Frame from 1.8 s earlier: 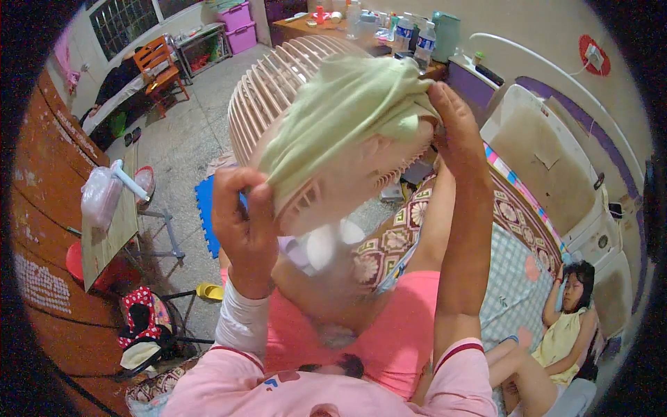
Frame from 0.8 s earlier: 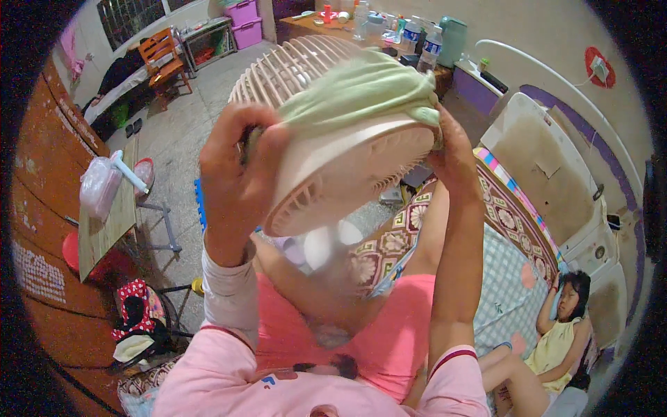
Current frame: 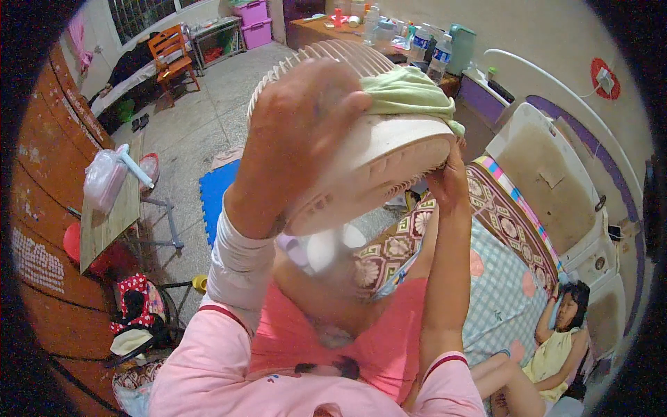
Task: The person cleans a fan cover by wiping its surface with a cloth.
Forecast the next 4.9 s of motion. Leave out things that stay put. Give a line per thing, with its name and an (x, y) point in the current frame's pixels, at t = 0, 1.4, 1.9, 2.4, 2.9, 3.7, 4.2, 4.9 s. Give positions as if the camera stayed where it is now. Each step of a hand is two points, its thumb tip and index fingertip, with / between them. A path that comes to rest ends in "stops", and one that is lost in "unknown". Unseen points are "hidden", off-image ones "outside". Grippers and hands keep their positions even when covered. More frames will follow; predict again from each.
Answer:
light green cloth: (398, 96) (391, 100) (355, 109) (397, 102) (364, 109) (401, 106) (357, 111) (399, 110)
left hand: (362, 100)/(348, 96) (339, 119)/(327, 114) (267, 181)/(263, 181) (350, 109)/(334, 107) (283, 170)/(275, 175) (351, 122)/(341, 117) (269, 184)/(267, 191) (345, 131)/(335, 123)
right hand: (452, 133)/(426, 126) (452, 129)/(433, 120) (445, 94)/(429, 98) (447, 136)/(427, 123) (444, 103)/(427, 107) (451, 140)/(434, 129) (449, 96)/(430, 100) (453, 138)/(435, 127)

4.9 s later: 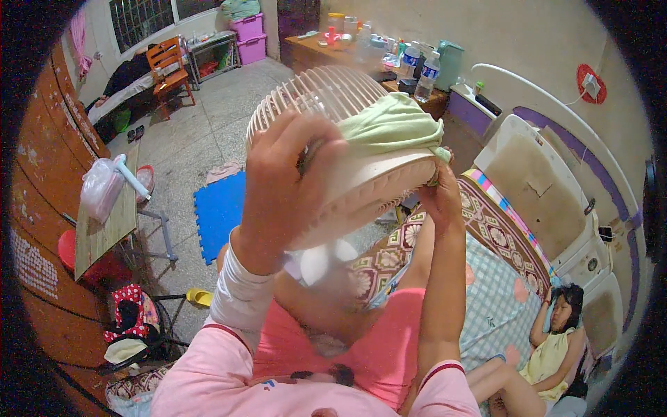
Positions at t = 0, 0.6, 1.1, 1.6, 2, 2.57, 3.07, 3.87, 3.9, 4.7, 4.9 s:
light green cloth: (388, 127) (351, 128) (390, 122) (349, 129) (368, 122) (368, 121) (360, 125) (359, 130) (359, 131) (394, 122) (389, 124)
left hand: (338, 147)/(329, 140) (272, 189)/(268, 192) (341, 138)/(330, 134) (269, 201)/(266, 206) (284, 163)/(279, 164) (293, 162)/(288, 164) (279, 180)/(275, 182) (293, 193)/(287, 196) (288, 201)/(284, 204) (345, 137)/(336, 133) (330, 151)/(322, 153)
right hand: (440, 152)/(422, 142) (439, 117)/(429, 125) (439, 155)/(427, 145) (438, 116)/(421, 110) (437, 127)/(424, 127) (438, 133)/(421, 128) (445, 119)/(427, 117) (443, 124)/(428, 124) (444, 121)/(430, 124) (431, 163)/(432, 149) (435, 152)/(432, 145)

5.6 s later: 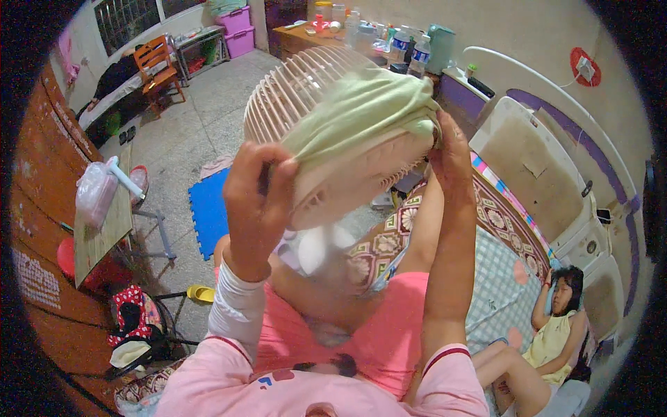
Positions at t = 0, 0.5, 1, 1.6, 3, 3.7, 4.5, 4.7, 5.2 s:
light green cloth: (365, 107) (373, 103) (328, 97) (338, 104) (415, 94) (392, 144) (392, 144) (399, 100) (382, 120)
left hand: (283, 160)/(277, 161) (306, 135)/(297, 139) (251, 158)/(247, 158) (141, 326)/(194, 365) (392, 139)/(410, 81) (345, 236)/(362, 171) (330, 142)/(316, 107) (305, 140)/(305, 118) (315, 165)/(323, 152)
right hand: (441, 109)/(423, 109) (427, 130)/(420, 121) (412, 78)/(402, 81) (446, 95)/(435, 85) (416, 256)/(424, 244) (406, 274)/(408, 269) (480, 146)/(486, 127) (438, 103)/(434, 82) (447, 134)/(437, 123)

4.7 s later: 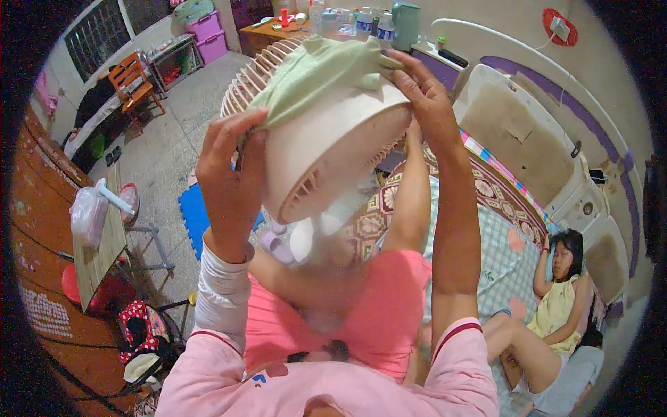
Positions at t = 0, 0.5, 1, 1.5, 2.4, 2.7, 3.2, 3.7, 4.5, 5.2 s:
light green cloth: (325, 75) (311, 97) (292, 95) (300, 85) (301, 82) (283, 88) (314, 87) (293, 97) (281, 94) (290, 88)
left hand: (258, 130)/(255, 110) (269, 152)/(272, 138) (227, 181)/(228, 176) (234, 140)/(233, 135) (233, 135)/(235, 133) (211, 177)/(210, 172) (250, 127)/(251, 119) (217, 185)/(218, 185) (221, 192)/(223, 190) (247, 133)/(238, 136)
right hand: (395, 75)/(391, 56) (411, 106)/(401, 96) (391, 73)/(380, 69) (399, 86)/(380, 83) (393, 95)/(388, 84) (379, 74)/(366, 64) (394, 109)/(384, 98) (393, 87)/(381, 80) (390, 78)/(376, 68) (399, 93)/(391, 87)

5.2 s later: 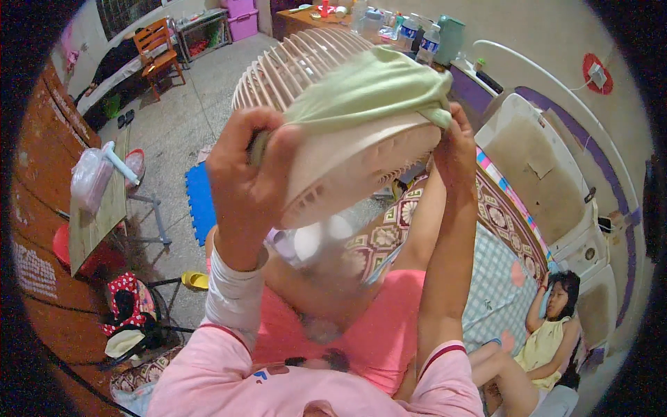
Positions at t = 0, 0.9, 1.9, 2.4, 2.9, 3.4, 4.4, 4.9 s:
light green cloth: (370, 92) (370, 89) (378, 96) (343, 94) (373, 96) (349, 94) (352, 97) (358, 92)
left hand: (293, 127)/(280, 129) (285, 120)/(277, 124) (296, 131)/(286, 129) (236, 174)/(236, 172) (285, 127)/(279, 125) (247, 175)/(245, 172) (251, 171)/(249, 173) (266, 148)/(260, 152)
right hand: (446, 112)/(439, 104) (447, 118)/(439, 111) (445, 121)/(437, 113) (442, 93)/(432, 83) (449, 122)/(437, 114) (446, 92)/(437, 83) (451, 100)/(443, 91) (442, 108)/(435, 101)

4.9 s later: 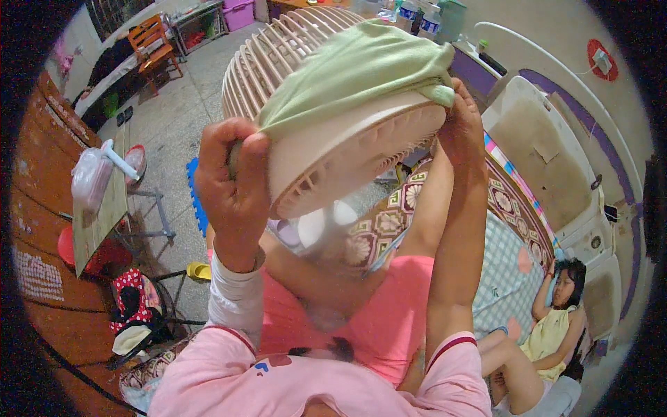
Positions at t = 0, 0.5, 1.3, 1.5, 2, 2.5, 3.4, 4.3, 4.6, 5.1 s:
light green cloth: (360, 71) (354, 73) (346, 77) (364, 76) (367, 81) (367, 80) (358, 76) (365, 83) (378, 80) (349, 83)
left hand: (261, 133)/(256, 137) (249, 156)/(248, 154) (241, 171)/(241, 173) (257, 151)/(258, 149) (269, 149)/(261, 152) (267, 148)/(264, 146) (257, 146)/(248, 152) (262, 162)/(256, 163) (289, 143)/(273, 144) (255, 177)/(254, 177)
right hand: (449, 89)/(442, 81) (463, 79)/(454, 70) (457, 78)/(447, 69) (463, 87)/(453, 77) (463, 94)/(453, 86) (466, 93)/(456, 86) (461, 83)/(450, 73) (462, 89)/(454, 78) (468, 98)/(457, 90) (459, 76)/(449, 64)

